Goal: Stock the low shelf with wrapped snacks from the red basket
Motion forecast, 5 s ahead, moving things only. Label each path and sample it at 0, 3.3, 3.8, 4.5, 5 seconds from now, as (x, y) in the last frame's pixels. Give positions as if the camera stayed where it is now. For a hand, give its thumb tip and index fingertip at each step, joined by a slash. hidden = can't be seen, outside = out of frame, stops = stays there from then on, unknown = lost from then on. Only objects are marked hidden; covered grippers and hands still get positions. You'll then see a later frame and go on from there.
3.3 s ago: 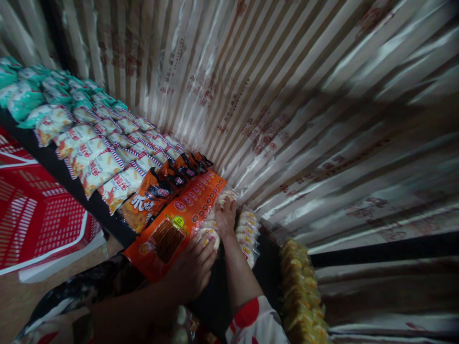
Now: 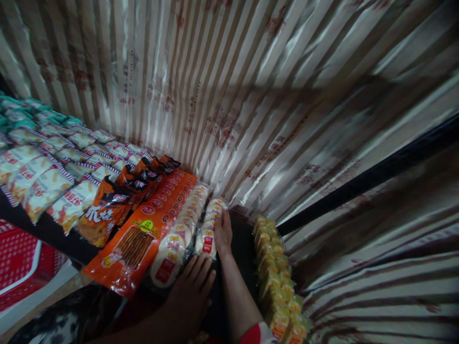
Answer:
round white cracker packet with red label: hidden outside outside outside (221, 313)
left hand: (212, 301)/(218, 273) outside outside outside/(197, 336) (204, 312)/(208, 304)

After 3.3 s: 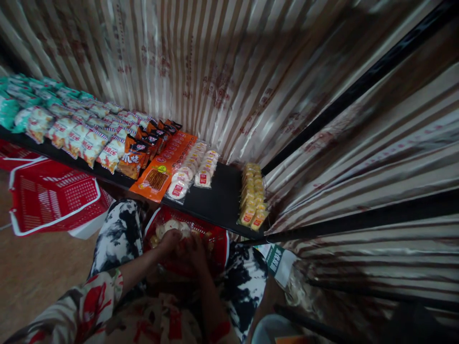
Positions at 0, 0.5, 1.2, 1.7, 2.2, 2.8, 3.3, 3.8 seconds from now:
round white cracker packet with red label: (184, 238) (190, 238) (207, 219) (215, 208) (222, 196) (228, 185) (231, 174) (231, 167)
left hand: (179, 235)/(179, 239) (184, 235)/(186, 238) (199, 219)/(201, 216) (205, 208)/(208, 206) (211, 199)/(213, 192) (221, 190)/(221, 183) (225, 178)/(225, 174) (228, 173)/(231, 170)

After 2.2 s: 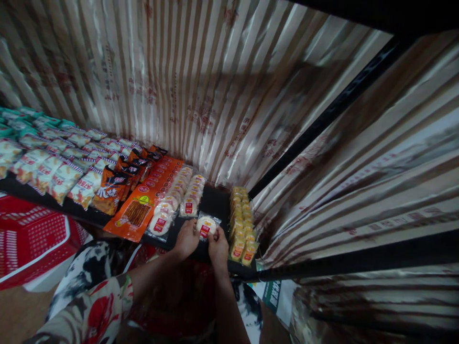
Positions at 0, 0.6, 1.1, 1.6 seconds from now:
round white cracker packet with red label: (207, 227) (214, 213) (217, 200) (217, 191)
left hand: (196, 232)/(198, 223) (207, 219)/(207, 211) (211, 205)/(210, 200) (214, 199)/(217, 195)
right hand: (212, 232)/(214, 225) (219, 217)/(221, 215) (219, 206)/(223, 203) (219, 196)/(222, 193)

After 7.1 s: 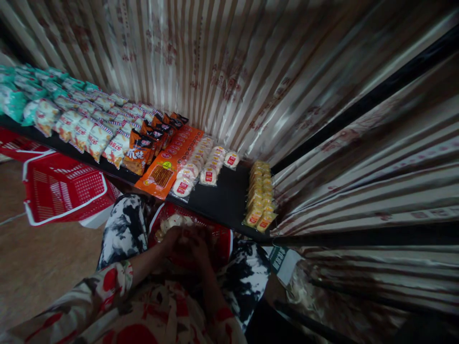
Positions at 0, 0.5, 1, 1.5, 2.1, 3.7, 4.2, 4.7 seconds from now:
round white cracker packet with red label: (186, 236) (191, 233) (197, 234) (209, 224) (220, 209) (236, 174) (235, 169) (233, 166)
right hand: (187, 239)/(187, 236) (196, 238)/(198, 229) (204, 238)/(204, 230) (217, 224)/(221, 214) (224, 214)/(227, 208) (240, 178)/(242, 177) (239, 173)/(240, 171) (236, 170)/(238, 168)

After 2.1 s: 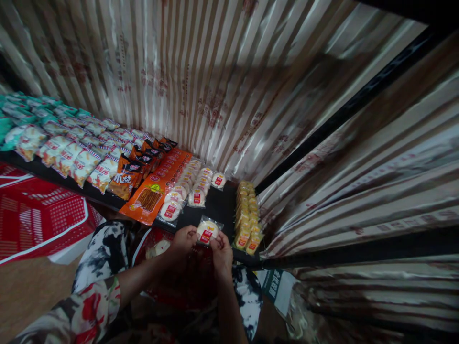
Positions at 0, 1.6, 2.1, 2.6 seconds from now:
round white cracker packet with red label: (207, 232) (223, 195) (222, 190) (219, 186)
right hand: (211, 237)/(215, 231) (226, 199)/(228, 197) (225, 193)/(227, 191) (223, 190)/(225, 189)

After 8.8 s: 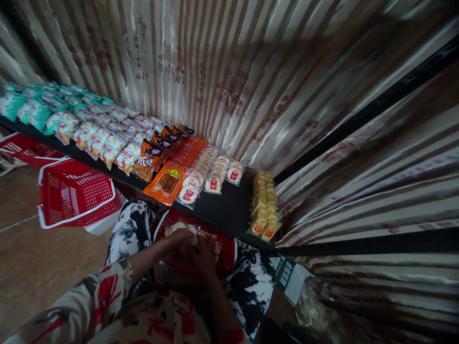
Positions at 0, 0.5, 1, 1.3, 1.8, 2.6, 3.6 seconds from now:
round white cracker packet with red label: (191, 242) (199, 242) (203, 238) (206, 233) (214, 224) (227, 211) (234, 195)
left hand: (192, 239)/(190, 240) (191, 235)/(194, 232) (198, 239)/(202, 228) (203, 232)/(204, 222) (210, 220)/(209, 215) (217, 212)/(221, 206) (228, 200)/(230, 195)
right hand: (192, 249)/(197, 235) (199, 245)/(203, 238) (202, 239)/(205, 239) (210, 235)/(207, 237) (222, 228)/(218, 228) (232, 214)/(230, 213) (239, 197)/(240, 198)

